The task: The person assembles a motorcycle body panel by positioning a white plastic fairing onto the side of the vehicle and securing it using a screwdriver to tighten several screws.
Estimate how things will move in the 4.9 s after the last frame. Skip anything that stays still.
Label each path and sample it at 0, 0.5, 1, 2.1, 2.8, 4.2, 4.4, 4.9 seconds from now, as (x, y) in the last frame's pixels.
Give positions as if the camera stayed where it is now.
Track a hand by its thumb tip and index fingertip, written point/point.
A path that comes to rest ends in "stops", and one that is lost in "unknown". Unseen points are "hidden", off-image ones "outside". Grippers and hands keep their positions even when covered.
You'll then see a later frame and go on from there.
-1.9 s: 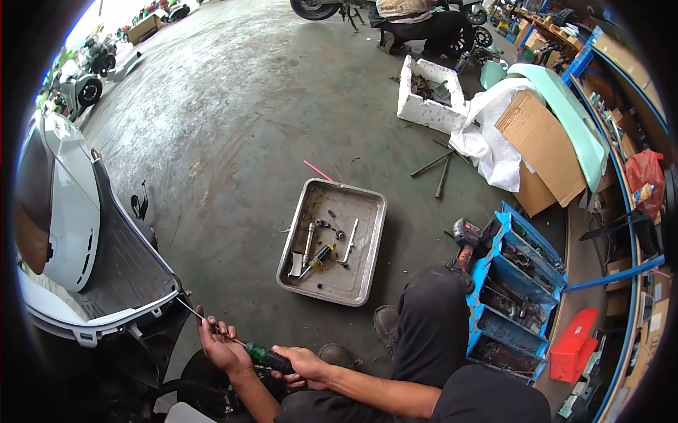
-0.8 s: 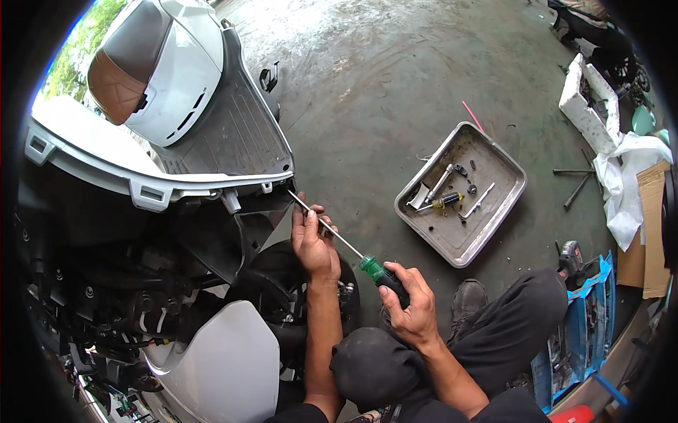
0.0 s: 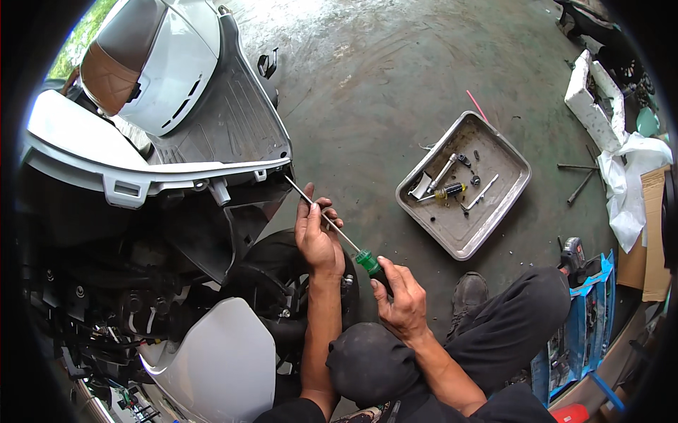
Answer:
long screwdriver with green and black handle: (363, 258) (352, 264) (349, 264) (348, 264) (363, 262) (353, 264) stops
right hand: (374, 283)/(380, 259) (375, 271)/(355, 271) (372, 268)/(354, 269) (364, 277)/(358, 266) (374, 285)/(380, 261) (362, 278)/(363, 256) (371, 270)/(349, 266) (358, 279)/(359, 254)

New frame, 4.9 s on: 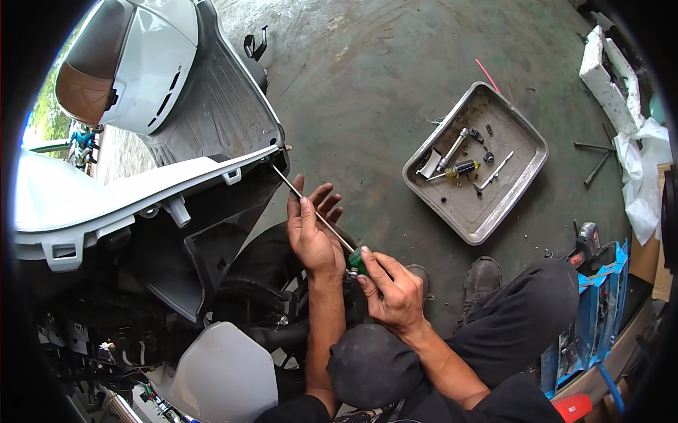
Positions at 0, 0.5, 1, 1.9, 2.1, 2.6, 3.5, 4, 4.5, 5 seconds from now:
long screwdriver with green and black handle: (357, 257) (357, 258) (353, 260) (355, 259) (353, 260) (356, 255) (355, 259) (357, 261) (439, 232) (455, 239)
left hand: (300, 198)/(300, 176) (301, 197)/(299, 176) (304, 202)/(296, 180) (306, 205)/(293, 182) (308, 207)/(297, 182) (298, 207)/(290, 182) (295, 211)/(288, 184) (303, 209)/(289, 183) (291, 204)/(271, 184) (407, 206)/(404, 187)
right hand: (364, 274)/(364, 248) (368, 275)/(370, 246) (376, 262)/(356, 251) (360, 278)/(361, 249) (362, 272)/(359, 249) (361, 277)/(369, 249) (363, 278)/(363, 252) (373, 265)/(360, 251) (450, 242)/(444, 222) (451, 260)/(463, 234)

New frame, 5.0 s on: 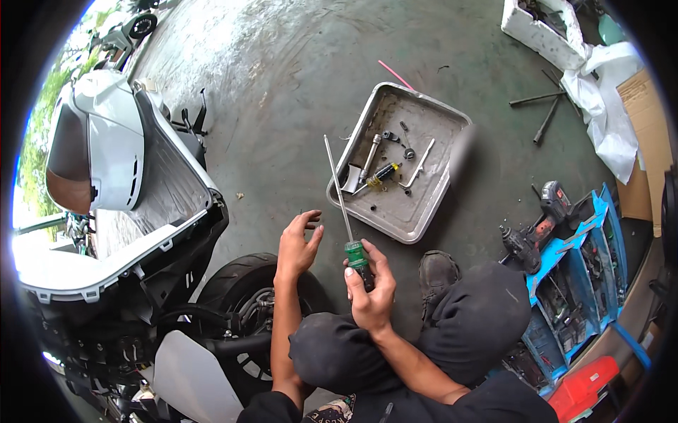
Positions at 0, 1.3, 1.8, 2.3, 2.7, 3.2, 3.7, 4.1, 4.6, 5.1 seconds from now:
long screwdriver with green and black handle: (353, 250) (371, 233) (338, 245) (315, 266) (334, 256) (346, 232) (365, 240) (340, 256) (317, 276) (312, 292)
small dark screw: hidden hidden hidden hidden hidden hidden hidden (292, 139) (221, 171) (199, 195)
left hand: (321, 228)/(317, 212) (393, 171)/(383, 166) (277, 130)/(286, 133) (302, 160)/(303, 158) (388, 152)/(391, 143) (380, 148)/(382, 138) (372, 124)/(371, 118) (269, 131)/(282, 127) (210, 179)/(216, 173) (189, 198)/(200, 191)
right hand: (350, 270)/(364, 242) (360, 253)/(379, 232) (336, 262)/(343, 243) (313, 287)/(324, 258) (332, 282)/(345, 251) (343, 254)/(357, 229) (362, 261)/(375, 236) (340, 277)/(347, 252) (323, 295)/(324, 267) (321, 307)/(320, 276)

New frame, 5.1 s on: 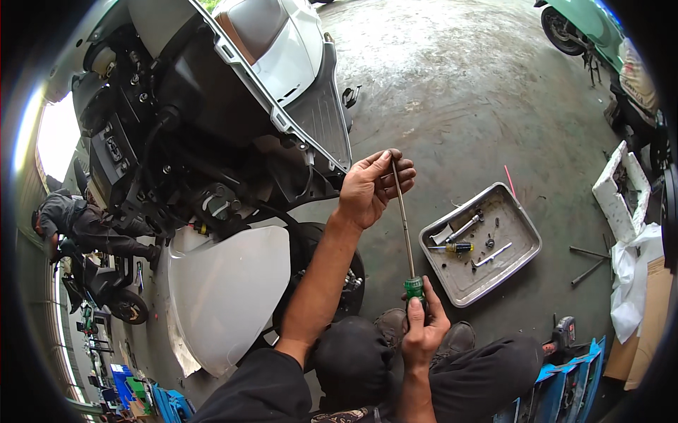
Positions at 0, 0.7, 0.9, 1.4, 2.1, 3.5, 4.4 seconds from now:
long screwdriver with green and black handle: (413, 284) (374, 300) (362, 298) (347, 308) (343, 310) (343, 310) (339, 305)
small dark screw: (393, 158) (324, 153) (318, 154) (298, 171) (291, 174) stops
left hand: (382, 152)/(396, 156) (288, 225)/(294, 139) (269, 225)/(309, 129) (276, 198)/(298, 128) (276, 196)/(303, 130) (276, 195)/(264, 173) (281, 193)/(273, 172)
right hand: (415, 300)/(426, 277) (375, 322)/(384, 294) (364, 320)/(373, 293) (348, 328)/(357, 302) (342, 328)/(352, 304) stops

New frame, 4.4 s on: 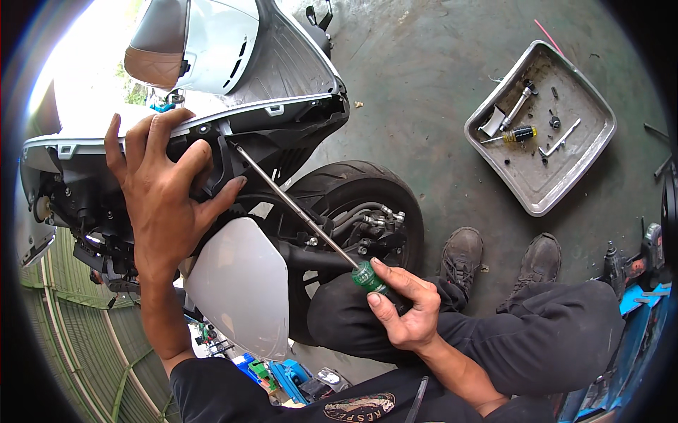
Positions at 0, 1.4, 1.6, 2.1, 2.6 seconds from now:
long screwdriver with green and black handle: (362, 272) (399, 279) (395, 286) (361, 302) (363, 297)
left hand: (228, 181)/(196, 173) (246, 155)/(231, 145) (247, 159)/(232, 147) (248, 166)/(226, 138) (241, 177)/(217, 147)
right hand: (370, 299)/(373, 263) (425, 295)/(400, 286) (422, 303)/(391, 307) (379, 331)/(378, 291) (362, 322)/(378, 291)

